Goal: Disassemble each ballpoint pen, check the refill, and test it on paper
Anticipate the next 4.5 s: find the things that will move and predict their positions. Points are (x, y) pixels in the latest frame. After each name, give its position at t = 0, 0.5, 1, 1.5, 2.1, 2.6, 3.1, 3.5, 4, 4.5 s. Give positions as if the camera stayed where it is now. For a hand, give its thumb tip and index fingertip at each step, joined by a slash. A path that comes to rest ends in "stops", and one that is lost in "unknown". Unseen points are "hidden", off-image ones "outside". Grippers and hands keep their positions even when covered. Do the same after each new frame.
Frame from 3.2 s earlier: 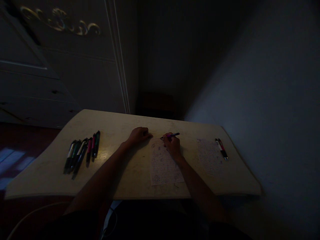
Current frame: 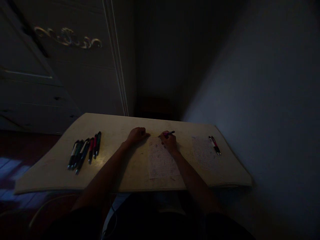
purple ballpoint pen: (167, 134) (167, 135) (170, 134) (168, 134) (168, 134) (172, 133) (173, 129) (170, 130) (170, 131) (189, 126)
right hand: (161, 134)/(161, 136) (161, 135)/(161, 136) (163, 134)/(162, 135) (162, 134)/(162, 136) (162, 134)/(162, 136) (166, 132)/(165, 134) (170, 134)/(170, 123) (170, 132)/(167, 127) (169, 131)/(170, 126) (186, 127)/(191, 121)

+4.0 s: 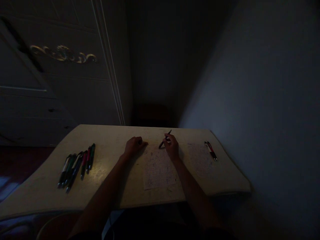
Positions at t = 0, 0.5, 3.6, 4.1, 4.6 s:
purple ballpoint pen: (165, 139) (182, 134) (217, 153) stops
blue ballpoint pen (barrel): (74, 174) (74, 174) (76, 172) (73, 168) (113, 146)
left hand: (146, 142)/(141, 144) (145, 141)/(140, 145) (82, 168)/(79, 169) (74, 169)/(77, 169) (115, 152)/(121, 150)
right hand: (165, 139)/(165, 134) (181, 134)/(186, 128) unknown

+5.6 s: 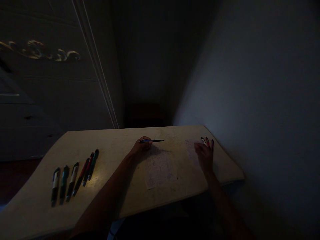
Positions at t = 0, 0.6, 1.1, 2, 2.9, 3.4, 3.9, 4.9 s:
left hand: (152, 142)/(149, 142) (150, 137)/(148, 139) (148, 136)/(148, 135) (146, 136)/(145, 142) (148, 138)/(147, 134) (147, 138)/(146, 133) (143, 135)/(144, 139) (147, 140)/(146, 139)
right hand: (197, 146)/(195, 144) (163, 135)/(162, 146) (167, 133)/(166, 144) stops

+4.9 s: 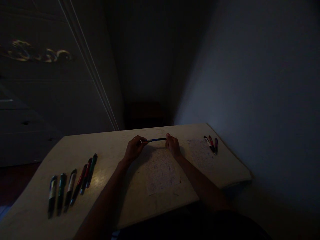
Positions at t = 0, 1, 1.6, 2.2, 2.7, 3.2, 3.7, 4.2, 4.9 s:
blue ballpoint pen (barrel): (152, 140) (149, 140) (143, 139) (145, 143) (144, 148) (141, 147) (141, 148) hidden hidden
black pen grip section: hidden hidden (158, 138) (164, 138) (165, 141) (165, 143) (165, 143) (163, 143) (162, 141)
thin pen refill: hidden hidden hidden (156, 140) (157, 145) (156, 148) (156, 147) (155, 147) (151, 144)
left hand: (147, 142)/(145, 141) (142, 137)/(141, 148) (137, 134)/(137, 147) (143, 143)/(141, 145) (142, 147)/(140, 147) (140, 148)/(137, 144) (139, 149)/(136, 147) (148, 150)/(148, 147) (145, 144)/(146, 145)
right hand: (168, 133)/(168, 144) (166, 134)/(164, 143) (162, 139)/(161, 137) (168, 135)/(168, 139) (168, 136)/(170, 142) (168, 138)/(170, 143) (168, 138)/(171, 143) (166, 137)/(168, 142) (164, 137)/(166, 142)

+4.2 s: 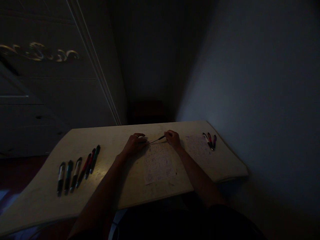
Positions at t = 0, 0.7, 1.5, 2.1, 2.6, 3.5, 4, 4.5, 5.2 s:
black pen grip section: (162, 137) (160, 136) (163, 136) (161, 135) (157, 139) stops
left hand: (147, 143)/(147, 141) (144, 138)/(146, 139) (143, 138)/(143, 138) (146, 138)/(146, 135) (152, 142)/(152, 140) (148, 140)/(151, 141) (148, 141)/(151, 141) (148, 142)/(151, 142) (151, 140)/(152, 141)
right hand: (165, 132)/(167, 137) (162, 132)/(164, 136) (166, 133)/(166, 135) (163, 130)/(165, 137) (160, 133)/(160, 142) (159, 137)/(159, 142) (158, 138)/(157, 142) (156, 141)/(156, 142) (160, 134)/(162, 142)

